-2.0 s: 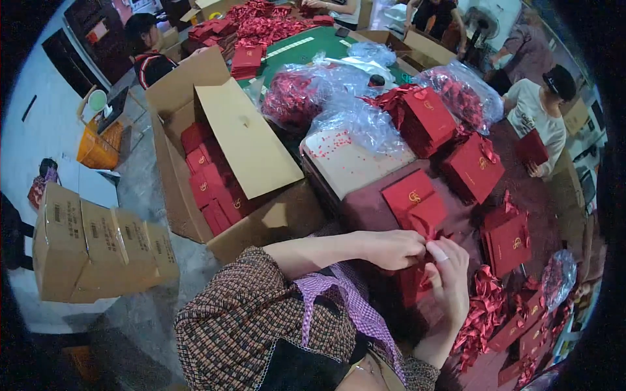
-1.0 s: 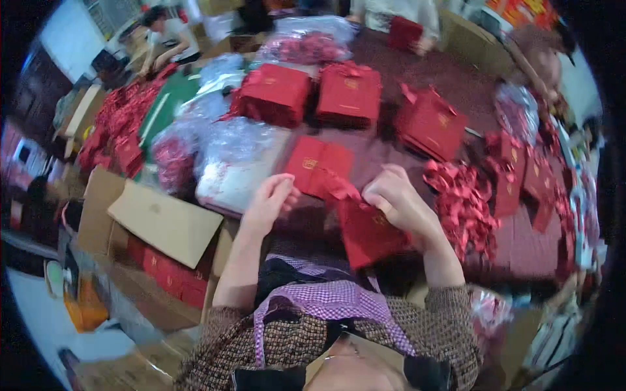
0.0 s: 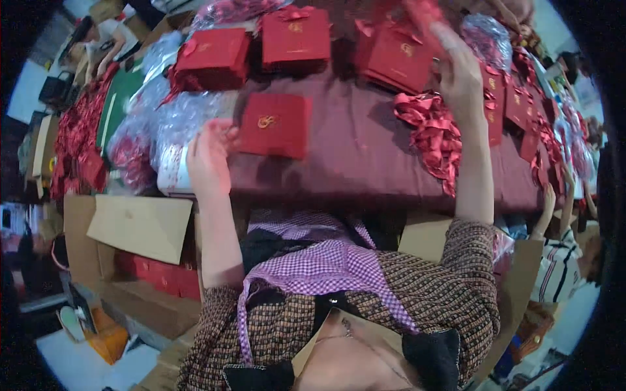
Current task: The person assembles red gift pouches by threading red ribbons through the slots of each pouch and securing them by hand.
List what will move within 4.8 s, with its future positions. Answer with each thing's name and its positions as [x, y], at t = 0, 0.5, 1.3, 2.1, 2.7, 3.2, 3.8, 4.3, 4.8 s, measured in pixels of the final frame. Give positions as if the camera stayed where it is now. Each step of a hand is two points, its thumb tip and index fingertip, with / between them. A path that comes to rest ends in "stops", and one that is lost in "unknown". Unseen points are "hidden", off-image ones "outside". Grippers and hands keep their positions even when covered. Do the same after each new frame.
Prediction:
red gift pouch with ribbon handles: [423, 20] [395, 60] stops
red gift pouch with gold logo: [275, 125] [279, 126] [294, 144] [293, 153] [297, 151] [305, 162] [312, 166] [319, 168] [317, 163]
red satin ribbon: hidden hidden [390, 114] [351, 116] [356, 108] [353, 118] [349, 115] stops
left hand: [204, 128]/[216, 119] [262, 123]/[240, 115] [262, 136]/[260, 130] [261, 144]/[261, 136] [267, 143]/[267, 137] [282, 148]/[282, 135] [294, 152]/[294, 135] [305, 154]/[305, 136] [296, 153]/[297, 137]
right hand: [446, 57]/[436, 28] [403, 68]/[410, 46] [379, 138]/[381, 130] [394, 126]/[395, 115] [364, 140]/[364, 136] [309, 141]/[307, 130] [311, 142]/[312, 136] [318, 142]/[319, 137] [316, 141]/[319, 131]

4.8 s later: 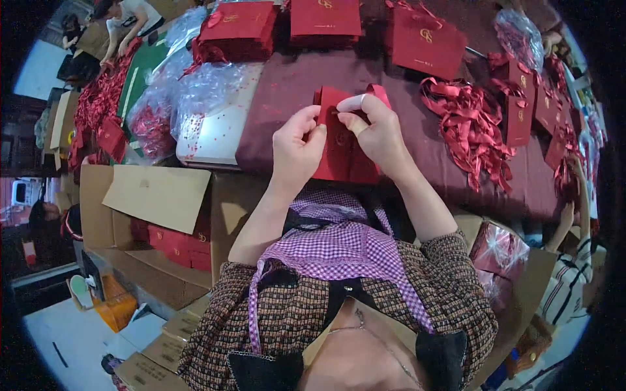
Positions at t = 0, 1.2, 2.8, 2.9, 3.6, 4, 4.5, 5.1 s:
red gift pouch with gold logo: [342, 139] [344, 158] [339, 172] [341, 170] [335, 132] [329, 129] [320, 115] [326, 113]
red satin ribbon: [378, 94] [388, 116] [311, 122] [311, 123] [327, 99] [337, 96] [330, 87] [314, 96]
left hand: [321, 127]/[323, 111] [319, 128]/[326, 114] [261, 111]/[263, 107] [260, 111]/[262, 106] [296, 134]/[291, 130] [288, 131]/[284, 127] [283, 118]/[282, 115] [294, 131]/[298, 117]
right hand: [343, 116]/[346, 107] [345, 132]/[349, 130] [363, 132]/[361, 126] [363, 129]/[361, 124] [357, 132]/[352, 92] [378, 116]/[371, 98] [401, 122]/[374, 104] [330, 140]/[332, 135]

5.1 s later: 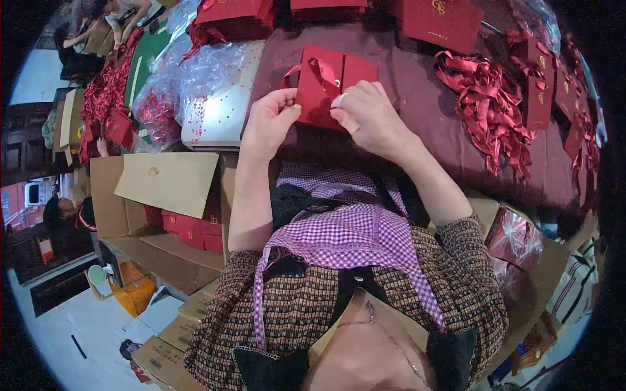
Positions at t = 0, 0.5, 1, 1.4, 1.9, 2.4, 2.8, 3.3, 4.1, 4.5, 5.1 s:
red gift pouch with gold logo: [333, 88] [333, 79] [332, 77] [332, 75] [336, 86] [343, 110] [360, 173] [357, 150] [350, 107] [341, 118] [340, 118]
red satin ribbon: [319, 70] [322, 67] [322, 67] [323, 67] [322, 72] [310, 88] [345, 159] [318, 85] [309, 81] stops
left hand: [299, 107]/[303, 93] [304, 112]/[304, 96] [307, 116]/[305, 99] [307, 116]/[306, 102] [306, 118]/[312, 104] [311, 124]/[316, 114] [317, 139]/[320, 137] [294, 88]/[310, 82] [314, 94]/[316, 87] [308, 97]/[312, 84] [310, 99]/[311, 89]
right hand: [337, 116]/[339, 110] [327, 109]/[331, 106] [324, 110]/[330, 110] [325, 112]/[333, 111] [332, 117]/[338, 115] [339, 133]/[339, 96] [336, 144]/[345, 133] [369, 101]/[361, 92] [462, 73]/[458, 61] [466, 115]/[460, 101] [451, 90]/[451, 85]

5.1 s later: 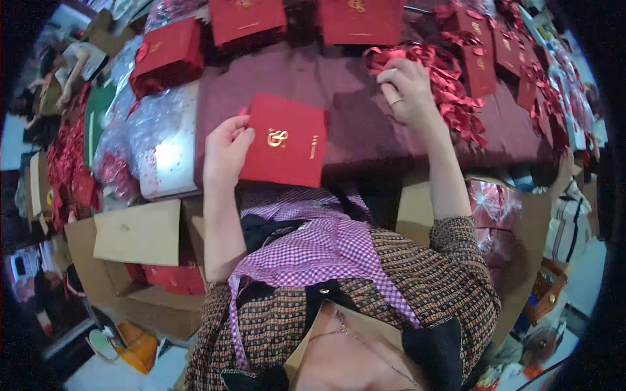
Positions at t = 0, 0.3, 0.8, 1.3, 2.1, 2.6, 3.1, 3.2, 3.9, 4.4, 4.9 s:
red gift pouch with gold logo: [284, 141] [287, 136] [276, 135] [279, 137] [277, 138] [280, 137] [275, 140] [276, 140] [286, 140] [288, 145] [295, 149]
red satin ribbon: [244, 112] [246, 110] [233, 113] [236, 113] [231, 117] hidden hidden hidden [238, 118] [243, 110] [251, 145]
red satin ribbon: [377, 61] [334, 84] [347, 83] [347, 89] [324, 103] [330, 104] [343, 101] [343, 102] [344, 96] [266, 115] [263, 110]
left hand: [251, 129]/[251, 118] [253, 127]/[251, 115] [241, 129]/[240, 115] [244, 130]/[244, 116] [242, 133]/[240, 120] [245, 132]/[242, 120] [251, 135]/[249, 118] [249, 135]/[247, 118] [258, 136]/[256, 114] [256, 122]/[254, 117] [185, 116]/[191, 113]
right hand: [386, 85]/[385, 80] [335, 72]/[332, 63] [364, 65]/[361, 50] [343, 84]/[334, 79] [326, 91]/[312, 86] [317, 103]/[315, 94] [268, 119]/[272, 112] [269, 118]/[272, 112] [271, 114]/[275, 112] [274, 119]/[272, 103] [297, 103]/[292, 99]

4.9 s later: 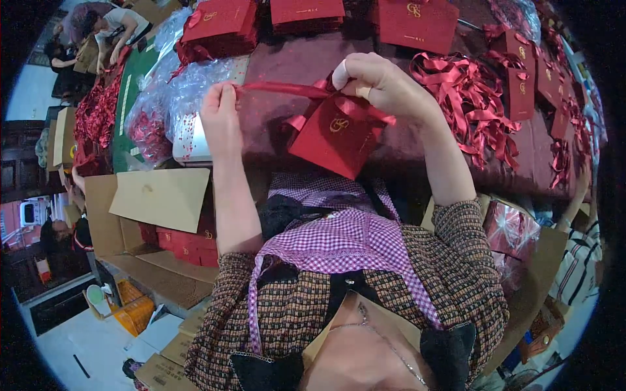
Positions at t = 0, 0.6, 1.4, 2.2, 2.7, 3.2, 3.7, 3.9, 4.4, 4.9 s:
red gift pouch with gold logo: [337, 135] [327, 119] [324, 104] [330, 99] [331, 101] [334, 99] [337, 99] [336, 95] [335, 101] [336, 110]
red satin ribbon: [294, 123] [291, 83] [284, 80] [292, 76] [293, 79] [298, 77] [301, 77] [300, 76] [298, 79] [291, 85]
red satin ribbon: [311, 92] [319, 93] [337, 88] [322, 82] [323, 84] [329, 84] [331, 84] [326, 82] [329, 80] [325, 86]
left hand: [231, 86]/[237, 84] [292, 113]/[287, 111] [291, 109]/[289, 100] [297, 120]/[296, 104] [298, 119]/[297, 104] [302, 127]/[300, 107] [303, 124]/[303, 112] [304, 121]/[305, 112] [305, 119]/[303, 109] [310, 125]/[312, 120]
right hand: [345, 91]/[342, 86] [359, 88]/[357, 71] [365, 126]/[353, 116] [318, 121]/[323, 114] [320, 122]/[324, 118] [319, 123]/[324, 117] [320, 121]/[324, 118] [320, 120]/[327, 117] [327, 114]/[329, 112] [328, 118]/[330, 117]

